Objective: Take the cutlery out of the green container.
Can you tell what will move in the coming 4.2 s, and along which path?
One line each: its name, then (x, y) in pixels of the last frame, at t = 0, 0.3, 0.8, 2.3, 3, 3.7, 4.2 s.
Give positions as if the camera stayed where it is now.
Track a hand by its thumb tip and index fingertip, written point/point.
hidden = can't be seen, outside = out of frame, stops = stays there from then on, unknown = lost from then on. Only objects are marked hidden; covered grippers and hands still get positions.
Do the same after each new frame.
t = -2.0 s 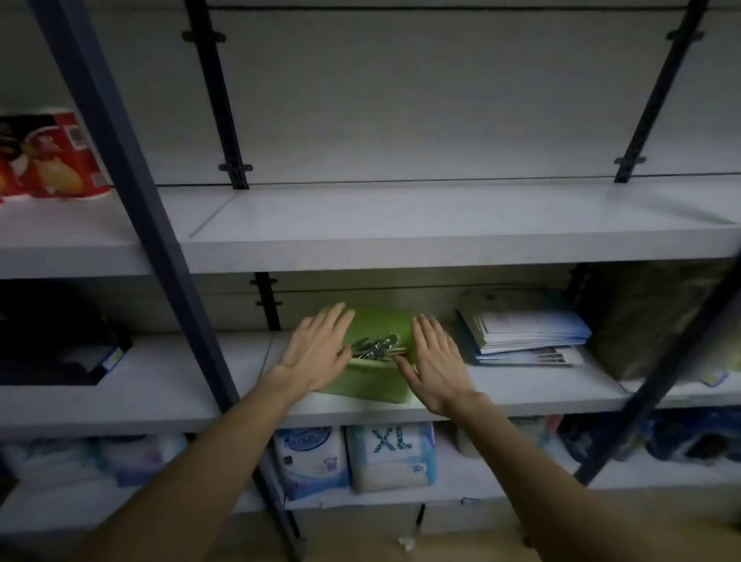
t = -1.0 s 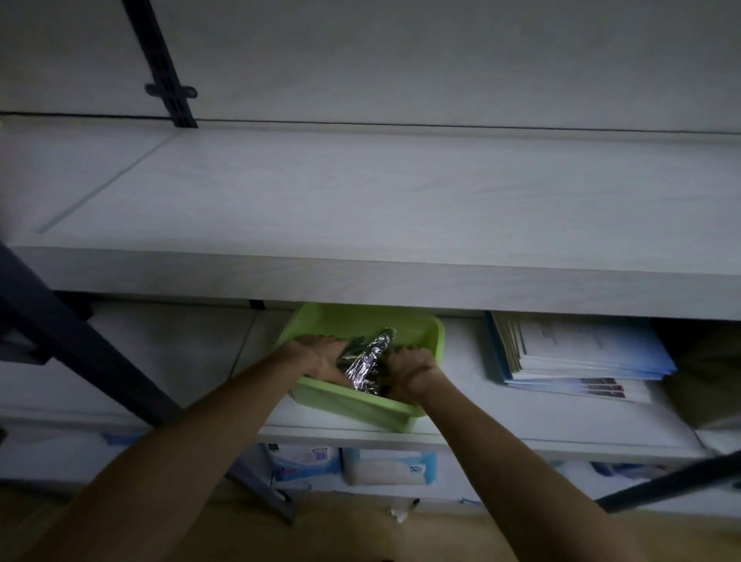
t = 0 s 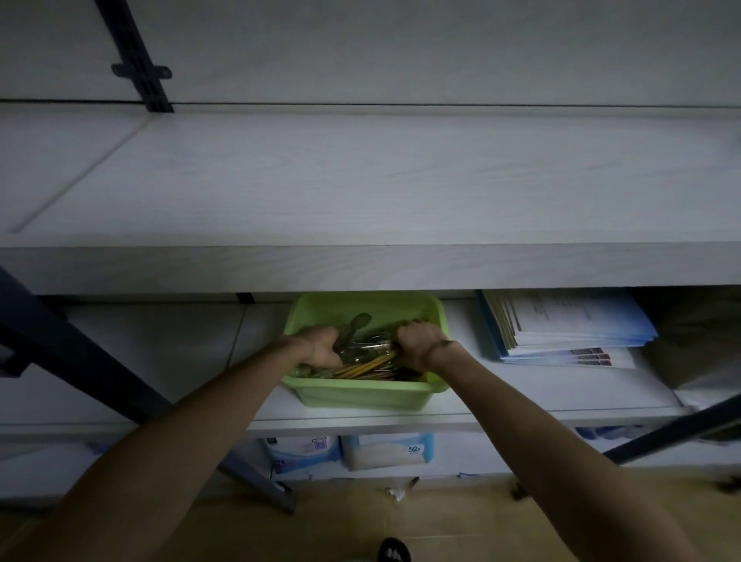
bunch of plastic-wrapped spoons: (357, 344) (355, 335) (358, 323) (324, 312) (616, 442) outside outside
bunch of wooden chopsticks: (370, 364) (374, 358) (373, 353) (426, 350) outside outside outside
bunch of large metal spoons: hidden hidden hidden (451, 344) outside outside outside
left hand: (340, 365)/(340, 351) (337, 353)/(339, 343) (337, 328)/(339, 321) (313, 320)/(302, 327) (534, 425)/(540, 444) outside outside
right hand: (395, 352)/(401, 342) (395, 348)/(403, 340) (400, 342)/(404, 342) (452, 369)/(469, 383) outside outside outside

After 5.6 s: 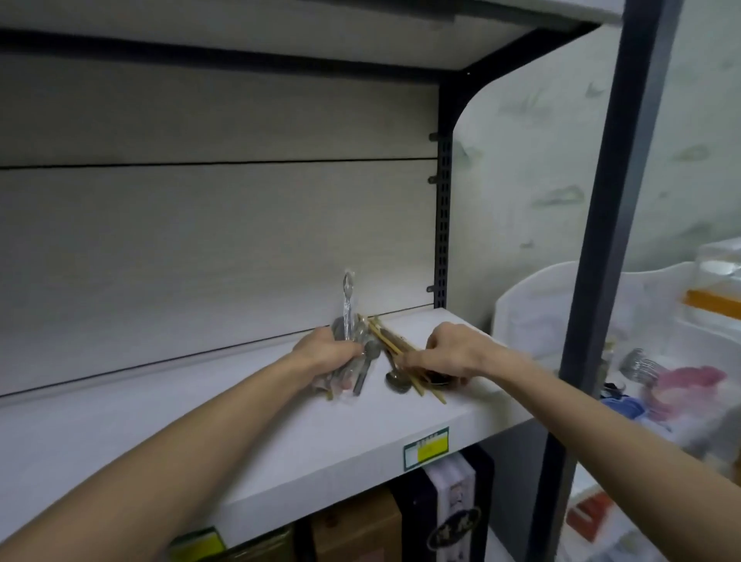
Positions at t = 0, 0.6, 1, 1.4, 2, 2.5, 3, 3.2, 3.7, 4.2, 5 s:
bunch of plastic-wrapped spoons: (346, 351) (345, 345) (343, 345) (346, 347) (349, 346) (338, 347) (320, 348) (318, 347) (299, 350) (280, 361) (157, 364)
bunch of large metal spoons: (417, 374) (425, 374) (418, 375) (420, 379) (420, 380) (423, 384) (417, 381) (394, 347) (378, 382) (343, 399) (221, 407)
left hand: (360, 351)/(355, 363) (359, 348)/(345, 357) (358, 348)/(343, 357) (361, 348)/(342, 355) (363, 354)/(341, 359) (350, 356)/(328, 359) (331, 358)/(309, 359) (331, 356)/(309, 359) (314, 361)/(290, 363) (293, 377)/(275, 374) (157, 392)/(154, 387)
right hand: (395, 357)/(436, 371) (414, 353)/(435, 367) (421, 361)/(428, 360) (411, 356)/(428, 363) (426, 366)/(424, 345) (396, 370)/(424, 371) (399, 361)/(417, 366) (384, 330)/(395, 347) (354, 357)/(373, 356) (315, 386)/(337, 380) (221, 393)/(242, 392)

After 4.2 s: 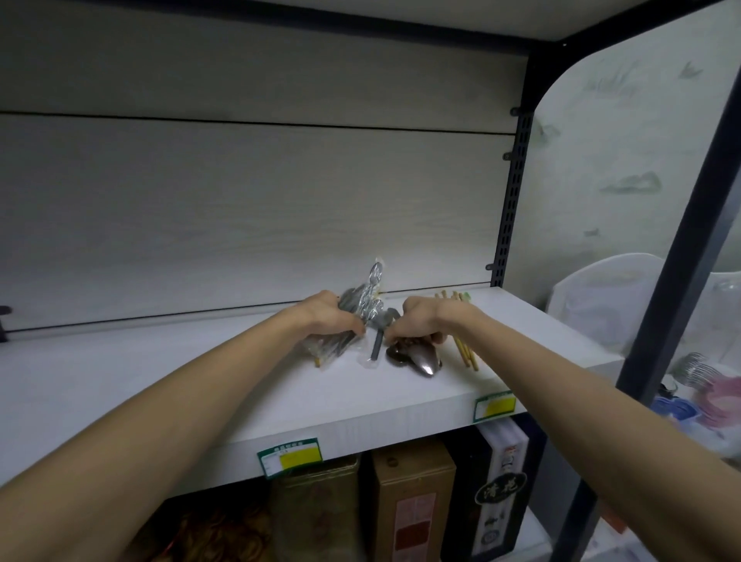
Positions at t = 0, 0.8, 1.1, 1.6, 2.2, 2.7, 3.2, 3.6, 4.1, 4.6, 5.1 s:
bunch of plastic-wrapped spoons: (353, 315) (254, 304) (200, 306) (229, 305) (302, 294) (312, 286) (350, 286) (389, 287) (415, 288) (403, 285) (361, 304)
bunch of large metal spoons: (417, 352) (314, 344) (249, 354) stops
small plastic-wrapped spoon: hidden hidden hidden (275, 309) (381, 318) (380, 343) stops
wrapped pair of chopsticks: hidden hidden hidden (289, 296) (372, 296) (394, 299) (461, 298) (458, 314) (491, 325) hidden hidden
wrapped wooden chopstick: hidden hidden hidden hidden hidden (358, 281) (394, 297) (424, 301) (444, 304) (430, 309) (450, 292)
left hand: (364, 331)/(347, 327) (256, 326)/(247, 324) (194, 331)/(195, 333) (214, 330)/(232, 329) (287, 317)/(290, 314) (305, 304)/(306, 307) (346, 294)/(347, 301) (381, 300)/(381, 305) (403, 305)/(409, 303) (390, 297)/(399, 297) (359, 312)/(352, 313)
right hand: (387, 340)/(406, 337) (303, 337)/(322, 338) (233, 337)/(254, 348) (293, 308)/(292, 274) (417, 299)/(421, 300) (407, 311)/(442, 329) (490, 300)/(507, 319) (469, 320)/(479, 328) (502, 309)/(510, 314) (470, 304)/(468, 307) (471, 307)/(488, 322)

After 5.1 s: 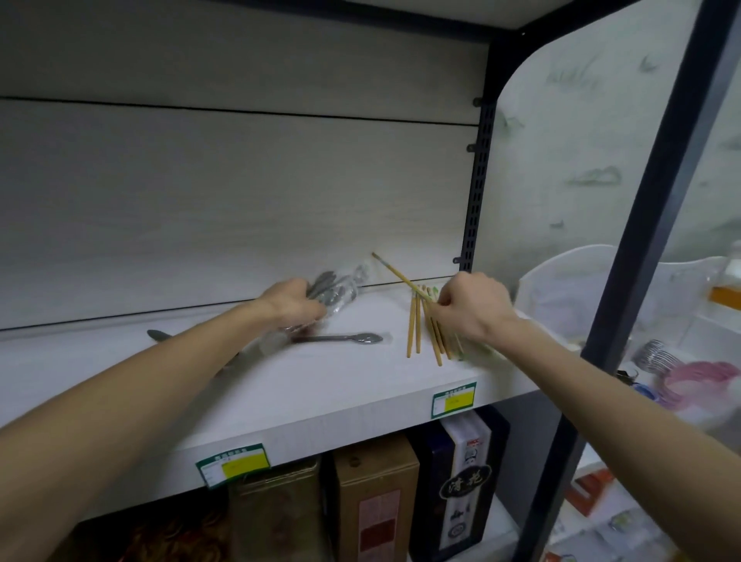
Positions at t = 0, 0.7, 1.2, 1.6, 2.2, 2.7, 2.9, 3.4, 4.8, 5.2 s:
bunch of plastic-wrapped spoons: (322, 300) (306, 320) (276, 338) (244, 340) (217, 339) (172, 325) (162, 330) (138, 346) (110, 370) (124, 378)
bunch of large metal spoons: (168, 340) (168, 340) (168, 340) (168, 340) (168, 340) (168, 340) (168, 340) (168, 340) (168, 340) (169, 362)
wrapped wooden chopstick: (411, 286) (389, 306) (424, 318) (454, 327) stops
left hand: (320, 309)/(313, 310) (307, 347)/(295, 326) (292, 355)/(279, 326) (237, 345)/(234, 325) (218, 331)/(199, 342) (153, 326)/(138, 341) (147, 332)/(128, 344) (118, 358)/(115, 361) (47, 348)/(102, 326) (166, 351)/(154, 350)
right hand: (433, 301)/(450, 316) (403, 320)/(405, 310) (375, 318)/(373, 306) (314, 337)/(308, 332) (282, 349)/(274, 338) (282, 348)/(281, 335) (275, 354)/(274, 342) (274, 338)/(288, 337) (165, 305)/(173, 317) (178, 366)/(211, 362)

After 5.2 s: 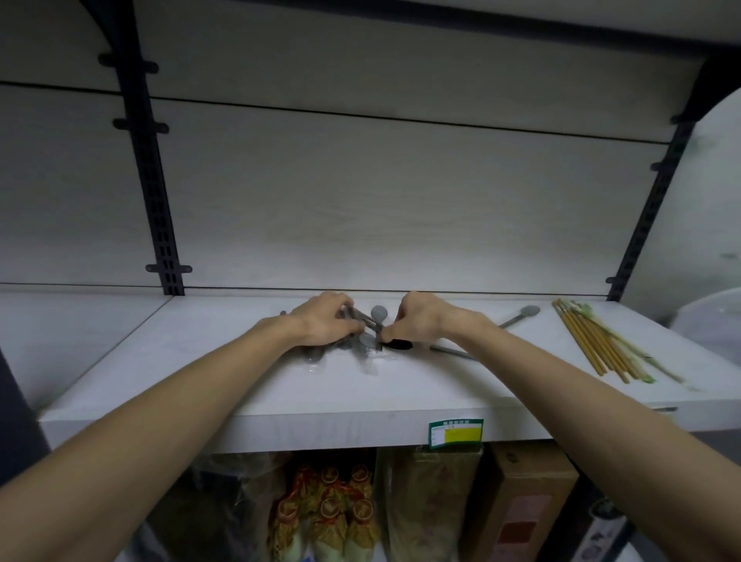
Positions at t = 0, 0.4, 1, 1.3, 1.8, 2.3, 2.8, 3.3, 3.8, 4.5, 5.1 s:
bunch of plastic-wrapped spoons: (333, 342) (334, 341) (335, 344) (364, 342) stops
bunch of large metal spoons: (387, 335) (389, 335) (409, 319) (462, 327) (503, 342) (486, 352) stops
small plastic-wrapped spoon: (456, 352) (456, 352) (456, 352) (456, 352) (479, 363) (423, 349) (416, 344) (378, 341) stops
small plastic-wrapped spoon: (519, 316) (519, 316) (519, 316) hidden hidden hidden (491, 324) (466, 286) (398, 343) (387, 331) (378, 340)
small plastic-wrapped spoon: hidden hidden hidden hidden hidden hidden hidden hidden (353, 319) (311, 300) (302, 330)
left hand: (364, 326)/(350, 323) (359, 325)/(355, 325) (357, 315)/(361, 299) (419, 309)/(424, 307) (463, 355)/(465, 349) (417, 324)/(436, 339) (427, 323)/(432, 323) (396, 324)/(392, 312) (360, 292)/(366, 277) (281, 281)/(278, 258) (289, 313)/(278, 317)
right hand: (384, 340)/(405, 341) (376, 343)/(405, 335) (403, 319)/(418, 326) (459, 323)/(467, 332) (499, 338)/(508, 347) (500, 327)/(509, 342) (508, 317)/(500, 318) (464, 269)/(459, 276) (394, 322)/(396, 321) (385, 313)/(393, 311) (364, 315)/(373, 322)

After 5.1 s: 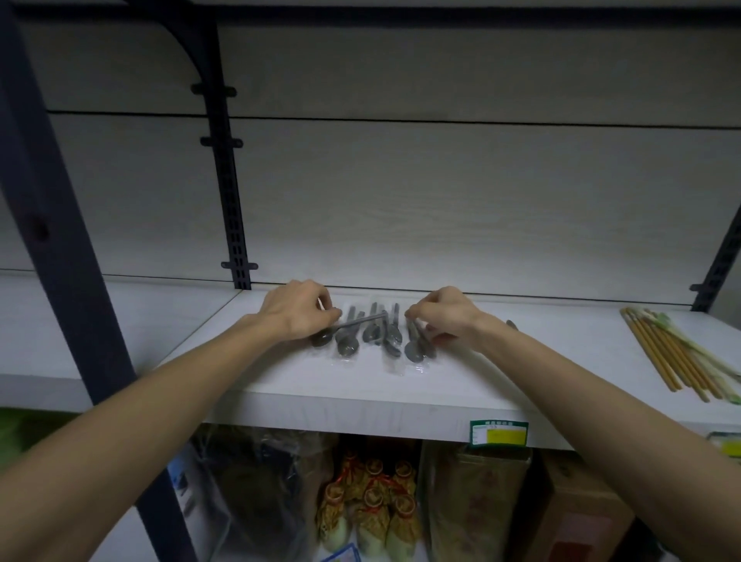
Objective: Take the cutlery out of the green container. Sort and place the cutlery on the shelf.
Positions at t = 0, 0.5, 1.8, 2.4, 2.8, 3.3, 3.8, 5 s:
left hand: (340, 308)/(329, 311) (307, 303)/(301, 286) outside outside outside outside outside outside
right hand: (410, 313)/(419, 321) (376, 297)/(380, 281) outside outside outside outside outside outside

